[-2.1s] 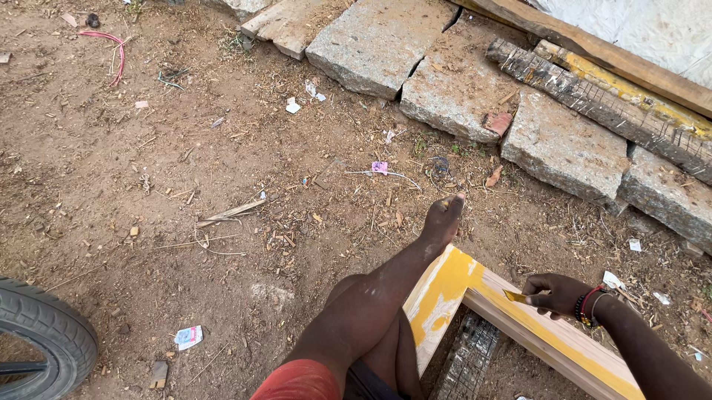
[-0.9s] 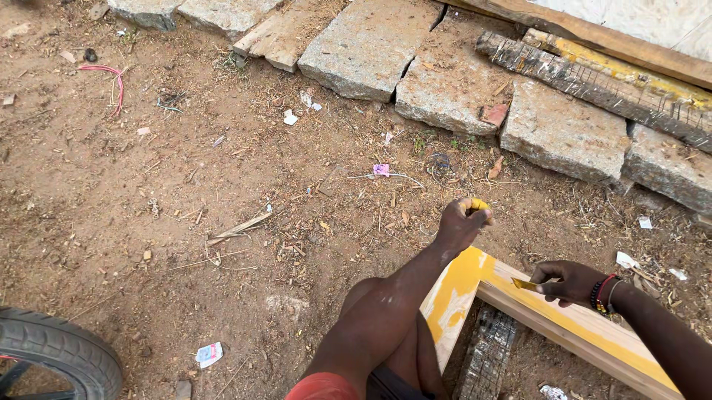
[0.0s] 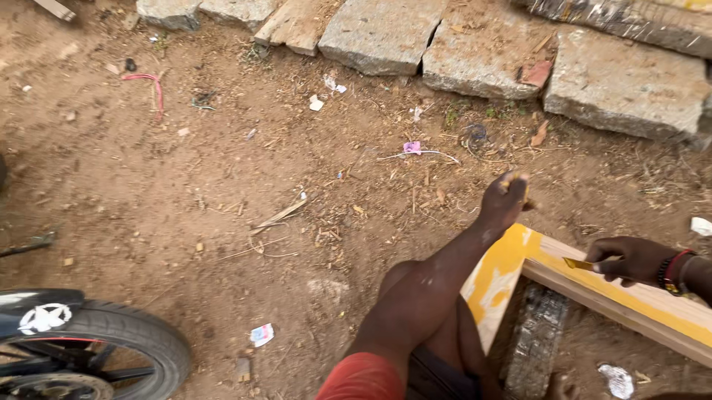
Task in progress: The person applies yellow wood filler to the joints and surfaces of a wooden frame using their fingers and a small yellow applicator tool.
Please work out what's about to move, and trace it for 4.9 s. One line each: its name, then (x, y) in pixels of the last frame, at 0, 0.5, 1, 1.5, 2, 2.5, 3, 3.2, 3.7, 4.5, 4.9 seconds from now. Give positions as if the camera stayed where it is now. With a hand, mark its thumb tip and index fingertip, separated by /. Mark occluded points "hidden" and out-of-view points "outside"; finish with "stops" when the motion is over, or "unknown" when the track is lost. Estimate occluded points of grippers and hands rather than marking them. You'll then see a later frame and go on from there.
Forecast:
flat metal putty scraper with yellow-coated tip: (582, 264) (578, 267) (583, 267) (580, 271) (582, 276) (593, 271) (592, 257) (592, 239) (593, 222) (583, 225) (602, 235)
left hand: (525, 178)/(529, 188) (535, 184)/(520, 198) (535, 182)/(538, 186) (523, 180)/(531, 191) (547, 194)/(548, 206) (561, 212)/(560, 214) (526, 171)/(523, 184) (521, 174)/(514, 184) (519, 189)/(519, 190) (509, 170)/(514, 180) (527, 174)/(533, 180)
right hand: (594, 268)/(597, 267) (590, 270)/(592, 271) (594, 269)/(595, 271) (589, 272)/(592, 275) (594, 275)/(596, 279) (606, 275)/(609, 274) (603, 263)/(606, 259) (606, 246)/(607, 244) (604, 229)/(602, 228) (596, 232)/(593, 233) (614, 242)/(613, 240)

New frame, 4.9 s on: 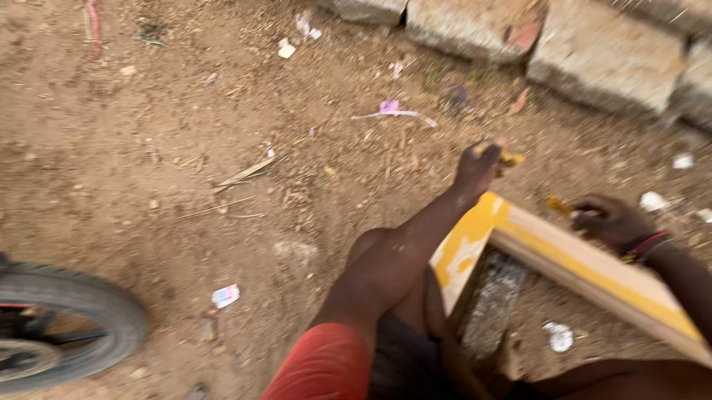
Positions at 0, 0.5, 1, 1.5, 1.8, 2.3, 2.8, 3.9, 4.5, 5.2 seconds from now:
flat metal putty scraper with yellow-coated tip: (563, 208) (560, 220) (562, 236) (566, 238) (538, 242) (497, 223) (515, 218) (507, 231) (472, 242) (496, 217)
left hand: (500, 144)/(505, 151) (506, 146)/(512, 143) (498, 197)/(495, 207) (495, 163)/(495, 169) (492, 156)/(494, 157) (507, 154)/(509, 158) (510, 151)/(513, 158) (516, 145)/(518, 158) (513, 140)/(515, 151) (514, 141)/(515, 151)
right hand: (574, 216)/(573, 212) (569, 224)/(560, 217) (559, 225)/(549, 223) (565, 224)/(556, 221) (537, 226)/(526, 222) (509, 238)/(499, 223) (524, 229)/(520, 219) (511, 238)/(502, 233) (483, 255)/(475, 238) (507, 231)/(505, 219)

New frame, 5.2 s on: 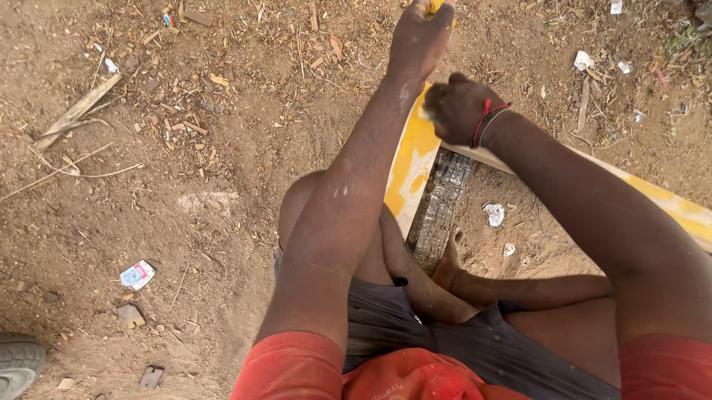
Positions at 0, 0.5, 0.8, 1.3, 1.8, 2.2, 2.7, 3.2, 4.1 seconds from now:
flat metal putty scraper with yellow-coated tip: (425, 111) (427, 94) (432, 102) (441, 119) (430, 112) (426, 133) (421, 162) (404, 166) (409, 161)
left hand: (451, 3)/(448, 18) outside/(452, 9) outside/(468, 9) outside (458, 43)/(438, 25) (430, 49)/(419, 24) (435, 44)/(428, 18) (433, 29)/(425, 2) (438, 24)/(433, 37)
right hand: (439, 128)/(434, 112) (429, 94)/(439, 97) (406, 130)/(420, 133) (448, 135)/(443, 116) (442, 125)/(441, 108) (412, 101)/(426, 102) (426, 172)/(420, 155) (420, 181)/(410, 162) (428, 173)/(412, 153)

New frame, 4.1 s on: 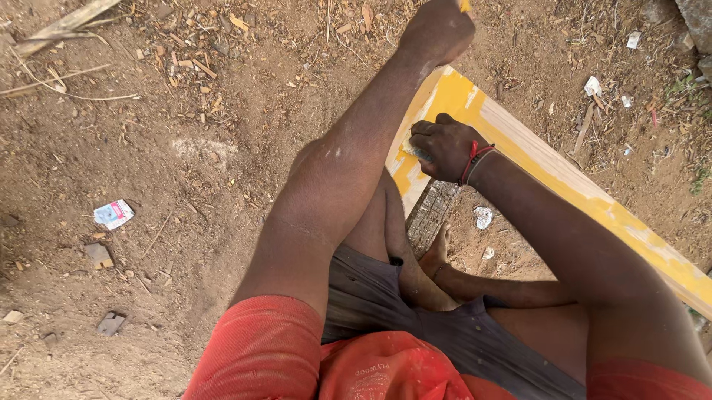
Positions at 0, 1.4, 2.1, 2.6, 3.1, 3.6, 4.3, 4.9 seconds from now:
flat metal putty scraper with yellow-coated tip: (412, 149) (408, 171) (404, 169) (441, 153) (485, 134) (561, 113) (492, 129) (464, 77)
left hand: (465, 19)/(457, 32) (494, 45)/(500, 19) (417, 85)/(411, 63) (401, 91)/(413, 65) (397, 90)/(411, 75) (436, 128)/(434, 107) (481, 119)/(487, 102) (475, 68)/(470, 50)
right hand: (428, 163)/(416, 142) (409, 180)/(411, 174) (414, 182)/(406, 161) (414, 157)/(424, 160) (493, 147)/(485, 137) (590, 125)/(585, 125) (519, 97)/(509, 106) (507, 107)/(496, 109)

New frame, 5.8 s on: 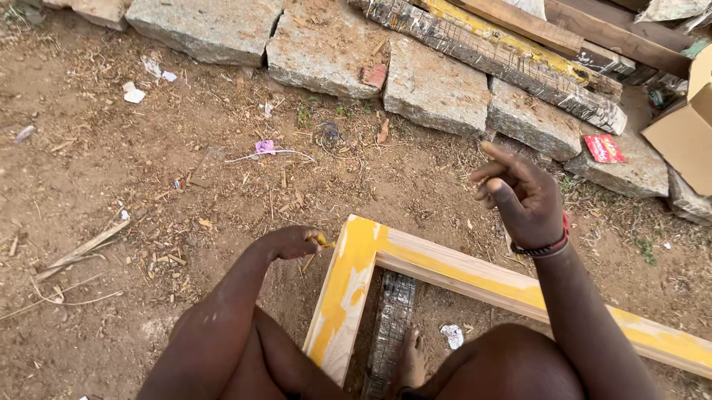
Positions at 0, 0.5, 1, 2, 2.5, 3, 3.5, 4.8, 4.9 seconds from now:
flat metal putty scraper with yellow-coated tip: (323, 242) (323, 244) (322, 214) (329, 230) (335, 251) (319, 273) (314, 244) (325, 216) (329, 199)
left hand: (321, 250)/(324, 244) (321, 247)/(325, 239) (317, 222)/(316, 209) (326, 238)/(329, 229) (332, 255)/(332, 252) (322, 267)/(325, 264) (303, 244)/(302, 240) (318, 221)/(316, 215) (323, 203)/(324, 201)
right hand: (495, 179)/(488, 148) (478, 259)/(465, 191) (407, 265)/(404, 201) (449, 264)/(436, 232) (456, 254)/(446, 219) (430, 266)/(420, 235) (340, 329)/(316, 297) (362, 220)/(367, 197) (365, 212)/(373, 200)

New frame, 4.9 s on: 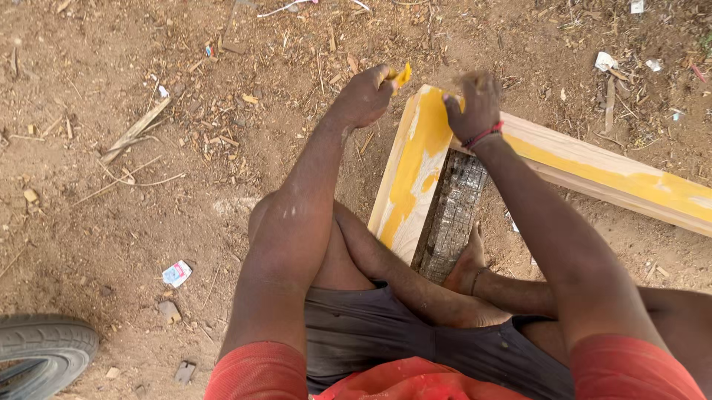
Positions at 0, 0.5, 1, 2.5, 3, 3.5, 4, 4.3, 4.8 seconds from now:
flat metal putty scraper with yellow-coated tip: (400, 77) (454, 95) (451, 149) (424, 170) (447, 135) (438, 154) (428, 174) (430, 170) (426, 152)
left hand: (393, 83)/(392, 79) (418, 80)/(429, 85) (415, 79)/(397, 71) (442, 84)/(437, 78) (436, 94)/(431, 89) (433, 103)/(430, 89) (435, 102)/(428, 93) (442, 107)/(432, 87) (441, 102)/(433, 91)
right hand: (443, 96)/(456, 77) (448, 99)/(452, 79) (451, 145)/(440, 138) (436, 174)/(446, 171) (458, 148)/(447, 136) (448, 138)/(455, 135) (439, 191)/(434, 177) (447, 186)/(447, 175) (429, 156)/(437, 152)

